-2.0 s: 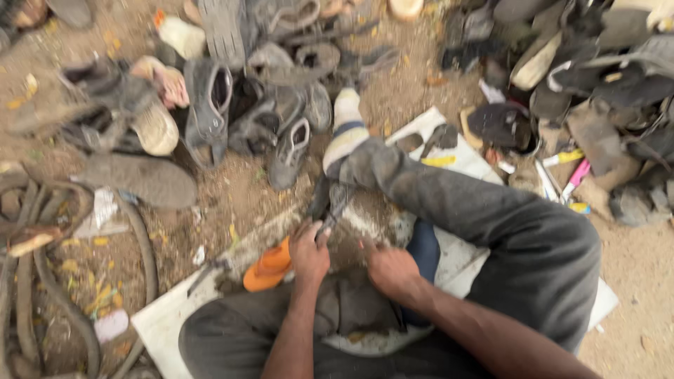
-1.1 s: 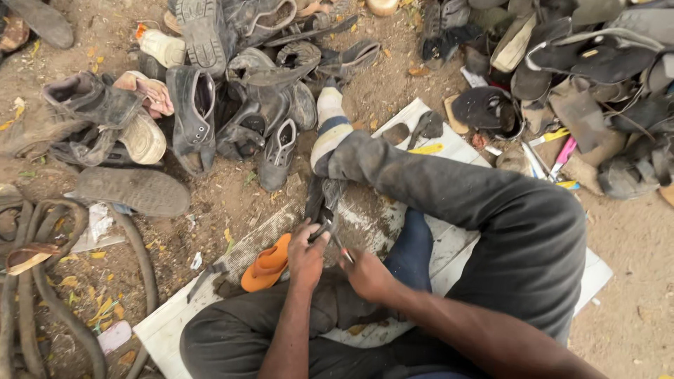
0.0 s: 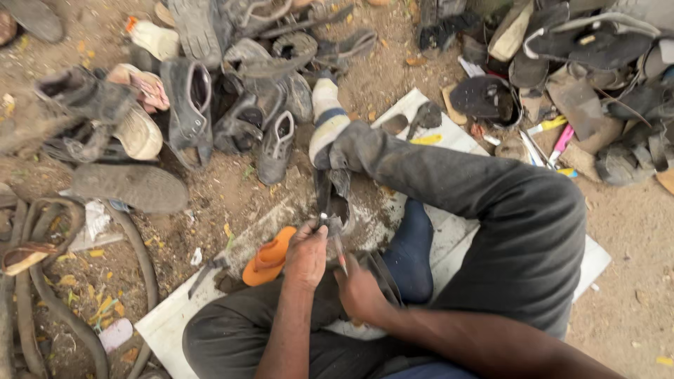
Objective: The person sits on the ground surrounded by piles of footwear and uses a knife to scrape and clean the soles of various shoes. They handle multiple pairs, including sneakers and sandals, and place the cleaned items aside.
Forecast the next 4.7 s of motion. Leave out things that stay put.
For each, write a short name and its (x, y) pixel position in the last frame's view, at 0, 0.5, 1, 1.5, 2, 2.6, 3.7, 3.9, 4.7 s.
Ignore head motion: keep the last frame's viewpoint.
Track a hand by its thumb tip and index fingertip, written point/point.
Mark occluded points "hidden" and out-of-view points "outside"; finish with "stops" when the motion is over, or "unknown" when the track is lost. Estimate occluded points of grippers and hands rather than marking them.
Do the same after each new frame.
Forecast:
knife with orange handle: (340, 254) (345, 255) (362, 249) (364, 251) (362, 237) (381, 274) (347, 226) (342, 273) (357, 220)
worn black shoe: (332, 200) (336, 191) (352, 186) (356, 194) (359, 192) (351, 200) (294, 213) (298, 218) (319, 210)
left hand: (321, 228)/(324, 222) (330, 235)/(327, 221) (366, 214)/(367, 209) (368, 212)/(370, 206) (357, 195)/(359, 186) (370, 247)/(369, 247) (329, 191)/(327, 190) (321, 195)/(318, 195) (341, 204)/(330, 198)
right hand: (333, 269)/(342, 251) (340, 265)/(348, 260) (356, 258)/(358, 267) (353, 253)/(360, 250) (354, 250)/(354, 251) (375, 281)/(380, 293) (356, 249)/(355, 254) (342, 283)/(353, 284) (352, 223)/(355, 220)

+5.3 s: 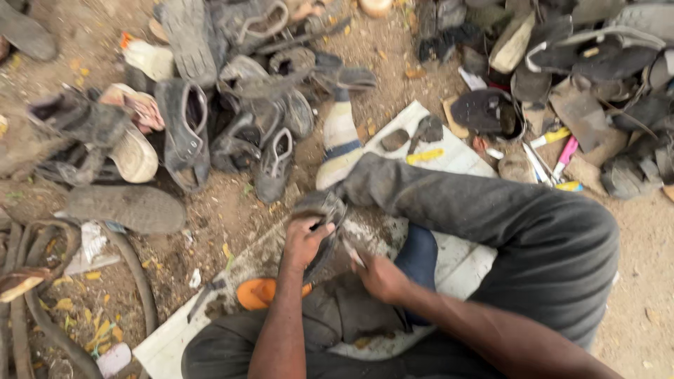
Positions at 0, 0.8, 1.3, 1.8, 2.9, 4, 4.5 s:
knife with orange handle: (354, 254) (344, 299) outside (402, 195) (346, 270) (358, 257) (341, 290)
worn black shoe: (316, 226) (308, 240) (333, 199) (324, 195) (313, 194) (313, 199) (316, 195)
left hand: (330, 228)/(325, 221) (317, 219)/(310, 216) (346, 218)/(325, 196) (321, 185)/(298, 172) (303, 191)/(300, 191) (295, 191)/(300, 196) (296, 190)/(310, 202)
right hand: (347, 259)/(349, 249) (358, 319)/(360, 318) outside (433, 226)/(424, 209) (361, 289)/(363, 273) (363, 269)/(364, 261) (366, 315)/(360, 304)

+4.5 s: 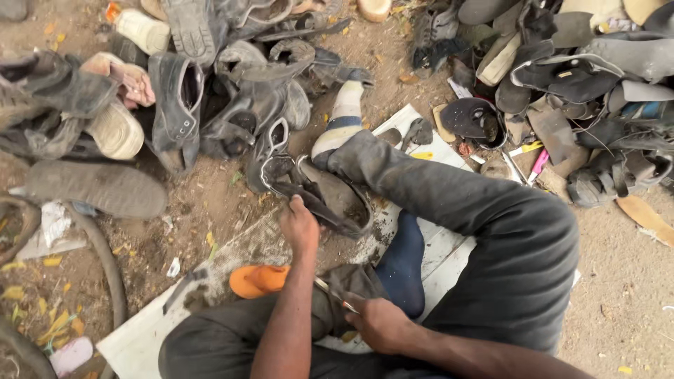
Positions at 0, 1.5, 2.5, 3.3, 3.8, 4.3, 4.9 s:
knife with orange handle: (335, 296) (348, 255) (335, 208) (347, 229) (350, 242) (367, 268) (362, 225)
worn black shoe: (319, 197) (319, 214) (312, 223) (318, 237) (312, 255) (307, 286) (333, 198)
left hand: (300, 190)/(312, 204) (282, 208)/(278, 213) (306, 221)/(293, 213) (303, 237)/(296, 237) (301, 264)/(296, 251) (296, 289)/(284, 289) (332, 199)/(309, 201)
right hand: (360, 322)/(353, 310) (349, 275)/(353, 271) (344, 219)/(339, 206) (360, 237)/(355, 226) (375, 253)/(370, 241) (376, 274)/(370, 260) (375, 243)/(371, 233)

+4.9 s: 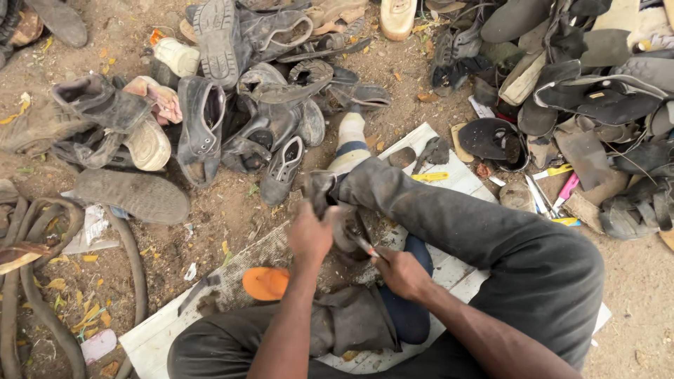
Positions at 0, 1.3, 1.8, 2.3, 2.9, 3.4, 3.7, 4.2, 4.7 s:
knife with orange handle: (363, 243) (360, 258) (354, 244) (485, 200) (347, 238) (341, 231) (323, 213) (328, 217) (321, 216)
small orange flip-flop: (266, 283) (266, 283) (266, 283) (282, 240) (315, 217) (311, 207) (311, 207) (314, 217) (317, 216)
left hand: (334, 217)/(313, 218) (322, 214)/(317, 232) (235, 295)/(215, 278) (281, 262)/(271, 239) (320, 227)/(319, 223) (320, 224)/(316, 220) (318, 222)/(316, 221) (300, 215)/(302, 215) (310, 217)/(308, 212)
right hand: (374, 262)/(372, 252) (373, 274)/(371, 259) (362, 261)/(364, 248) (433, 235)/(438, 229) (359, 256)/(363, 246) (345, 250)/(351, 235) (331, 234)/(335, 227) (331, 240)/(335, 234) (333, 234)/(332, 216)

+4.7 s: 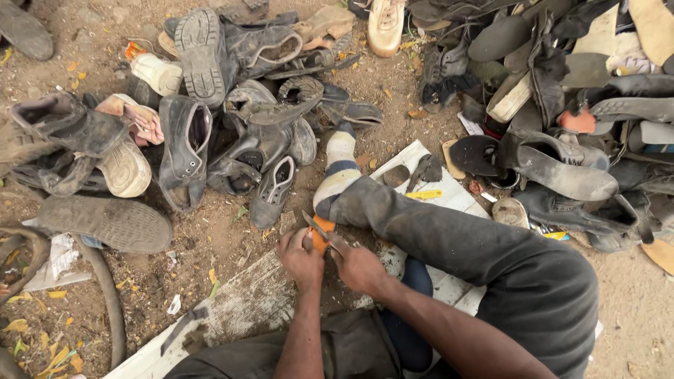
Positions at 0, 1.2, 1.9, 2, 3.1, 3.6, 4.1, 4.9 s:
knife with orange handle: (320, 231) (321, 244) (320, 270) (329, 270) (358, 252) (438, 192) (369, 221) (403, 250)
small orange flip-flop: (319, 234) (310, 241) (329, 245) (329, 245) (342, 277) hidden hidden hidden
small grey sneaker with white trim: (272, 192) (272, 192) (272, 192) (272, 192) (272, 192) (282, 189) (286, 268) (330, 255)
left hand: (308, 232)/(305, 226) (263, 242)/(270, 243) (224, 270)/(229, 279) (211, 284)/(219, 294) (338, 293)/(337, 289) (287, 205)/(254, 189) (288, 253)/(252, 246) (331, 260)/(309, 253)
right hand: (334, 250)/(332, 230) (338, 276)/(335, 252) (337, 301)/(335, 273) (339, 294)/(337, 271) (354, 283)/(358, 273) (424, 220)/(421, 222) (365, 252)/(367, 256) (412, 285)/(404, 291)

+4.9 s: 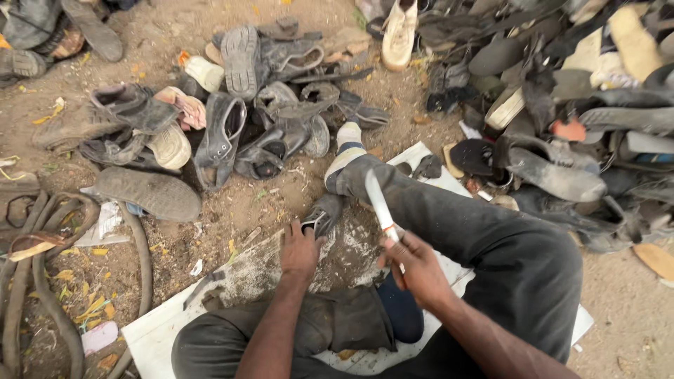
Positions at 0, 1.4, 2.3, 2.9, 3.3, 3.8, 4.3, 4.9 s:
knife with orange handle: (382, 212) (331, 262) (326, 252) (340, 273) (349, 267) (347, 279) (352, 263) (360, 252)
small grey sneaker with white trim: (321, 216) (307, 217) (313, 216) (333, 214) (346, 218) (346, 212) (351, 209) (360, 212)
left hand: (326, 237)/(308, 232) (298, 252)/(298, 246) (307, 249)/(302, 243) (330, 254)/(331, 250) (334, 250)/(338, 247) (332, 260)/(334, 243) (364, 232)/(358, 227) (356, 229)/(357, 231)
right hand: (389, 240)/(382, 247) (358, 284)/(349, 252) (326, 264)/(327, 262) (341, 284)/(346, 268) (349, 282)/(357, 268) (341, 285)/(341, 283) (347, 265)/(347, 267) (351, 269)/(351, 277)

